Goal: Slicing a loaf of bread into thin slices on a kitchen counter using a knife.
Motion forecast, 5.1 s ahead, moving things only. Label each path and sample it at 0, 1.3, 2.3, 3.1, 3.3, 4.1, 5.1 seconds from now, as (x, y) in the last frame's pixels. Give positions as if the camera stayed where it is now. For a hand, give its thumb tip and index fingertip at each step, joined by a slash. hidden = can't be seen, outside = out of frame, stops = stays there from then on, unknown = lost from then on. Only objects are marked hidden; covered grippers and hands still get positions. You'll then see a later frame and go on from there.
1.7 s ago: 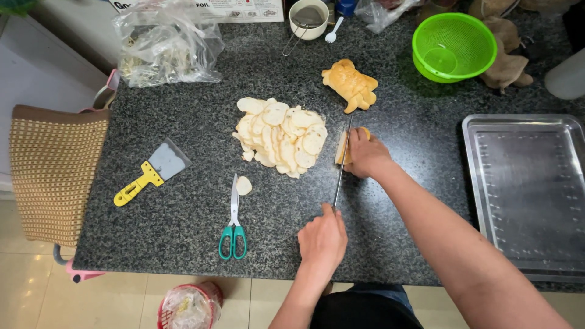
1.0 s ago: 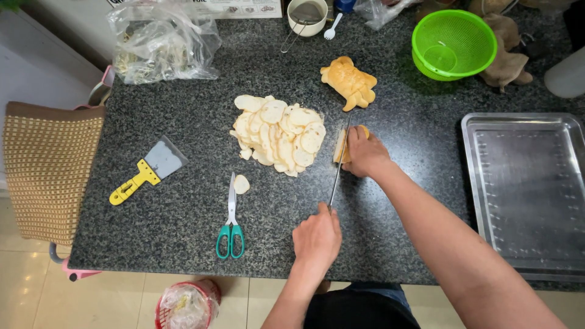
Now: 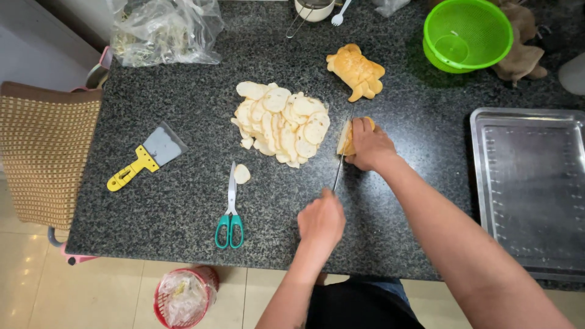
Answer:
long bread knife: (341, 161) (337, 160) (335, 173) (330, 182) (317, 174) (319, 170) (339, 163)
left hand: (337, 202)/(329, 202) (331, 204)/(325, 202) (325, 220)/(322, 222) (321, 228)/(314, 229) (309, 222)/(302, 227) (315, 217)/(307, 219) (336, 203)/(327, 207)

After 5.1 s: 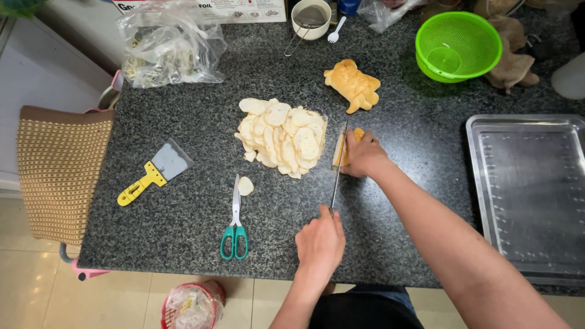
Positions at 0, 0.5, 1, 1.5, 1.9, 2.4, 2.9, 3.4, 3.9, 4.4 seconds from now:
long bread knife: (338, 174) (339, 167) (338, 169) (335, 177) (336, 172) (333, 178) (330, 183) stops
left hand: (336, 213)/(327, 217) (336, 206)/(329, 210) (336, 212)/(330, 212) (330, 220)/(324, 217) (331, 212)/(326, 217) (326, 221)/(322, 224) (324, 227)/(320, 231) (326, 232)/(320, 235) stops

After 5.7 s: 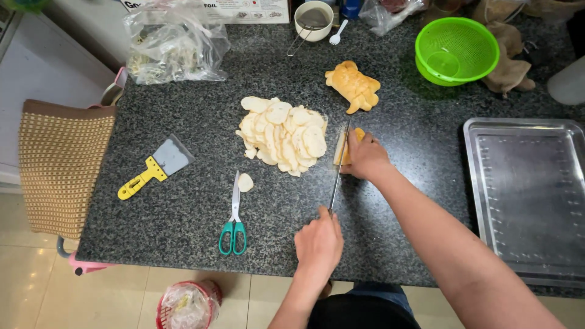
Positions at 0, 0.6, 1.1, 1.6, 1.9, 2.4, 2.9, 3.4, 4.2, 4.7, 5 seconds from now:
long bread knife: (338, 174) (340, 172) (340, 169) (341, 165) (337, 177) (336, 172) (336, 167) (335, 171) (332, 179) (326, 194) (309, 191)
left hand: (335, 216)/(327, 220) (334, 214)/(328, 217) (337, 212)/(330, 212) (338, 206)/(330, 206) (332, 220)/(327, 226) (332, 214)/(328, 217) (335, 208)/(327, 206) (330, 210)/(325, 214) (328, 222)/(322, 226) (318, 237)/(311, 239) (302, 238)/(295, 238)

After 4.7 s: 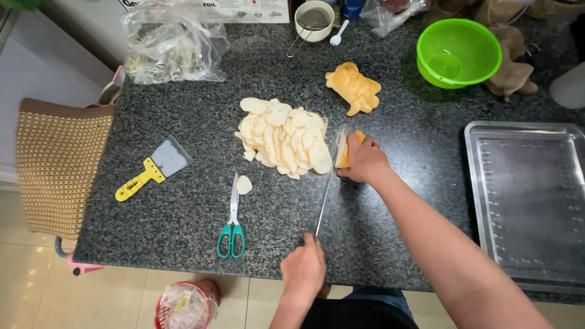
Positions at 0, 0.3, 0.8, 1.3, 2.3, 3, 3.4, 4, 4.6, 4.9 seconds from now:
long bread knife: (325, 197) (308, 195) (324, 183) (342, 174) (342, 175) (342, 168) (340, 171) (339, 170) (334, 184) (337, 172)
left hand: (318, 242)/(311, 243) (302, 243)/(294, 243) (323, 225)/(316, 226) (339, 217)/(331, 220) (338, 219)/(329, 223) (339, 209)/(332, 211) (337, 212)/(330, 212) (334, 211)/(328, 212) (330, 229)/(324, 232) (332, 216)/(326, 216)

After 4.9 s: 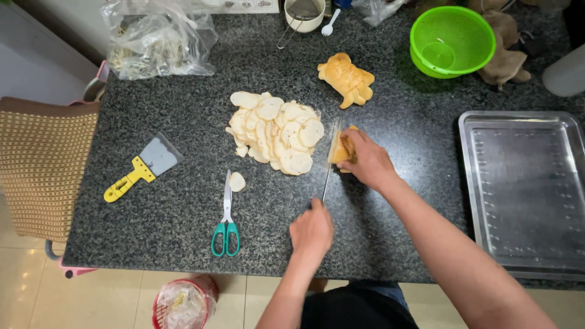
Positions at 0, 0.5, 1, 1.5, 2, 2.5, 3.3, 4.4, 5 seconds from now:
long bread knife: (329, 167) (327, 177) (324, 190) (321, 202) (311, 191) (307, 181) (315, 167) (331, 166) (330, 167)
pile of thin bread slices: (274, 133) (274, 133) (274, 133) (274, 133) (274, 133) (275, 132) (256, 127) stops
left hand: (324, 211)/(319, 211) (322, 222)/(317, 223) (318, 238)/(312, 239) (314, 250)/(309, 253) (305, 237)/(296, 240) (304, 220)/(298, 225) (313, 208)/(307, 211) (329, 209)/(322, 211) (328, 214)/(321, 213)

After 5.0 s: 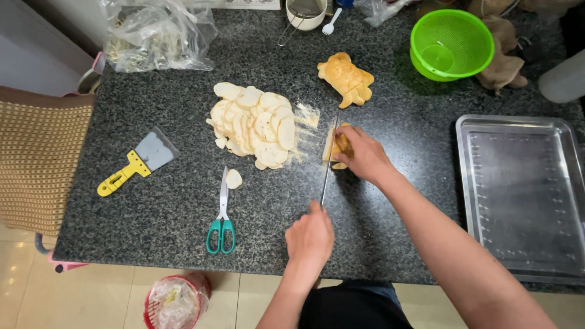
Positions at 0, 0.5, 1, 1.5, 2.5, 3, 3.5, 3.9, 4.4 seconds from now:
long bread knife: (327, 167) (327, 163) (326, 160) (324, 160) (319, 184) (318, 191) (316, 197) (299, 194) (330, 166)
thin oval bread slice: hidden hidden hidden hidden (327, 142) (327, 142) (312, 147) (301, 139) (300, 141)
left hand: (325, 214)/(317, 213) (326, 207)/(318, 203) (323, 200)/(315, 197) (317, 203)/(314, 203) (314, 231)/(308, 232) (312, 238)/(306, 240) (309, 246)/(302, 247) (290, 241)/(283, 244) (324, 212)/(315, 210)

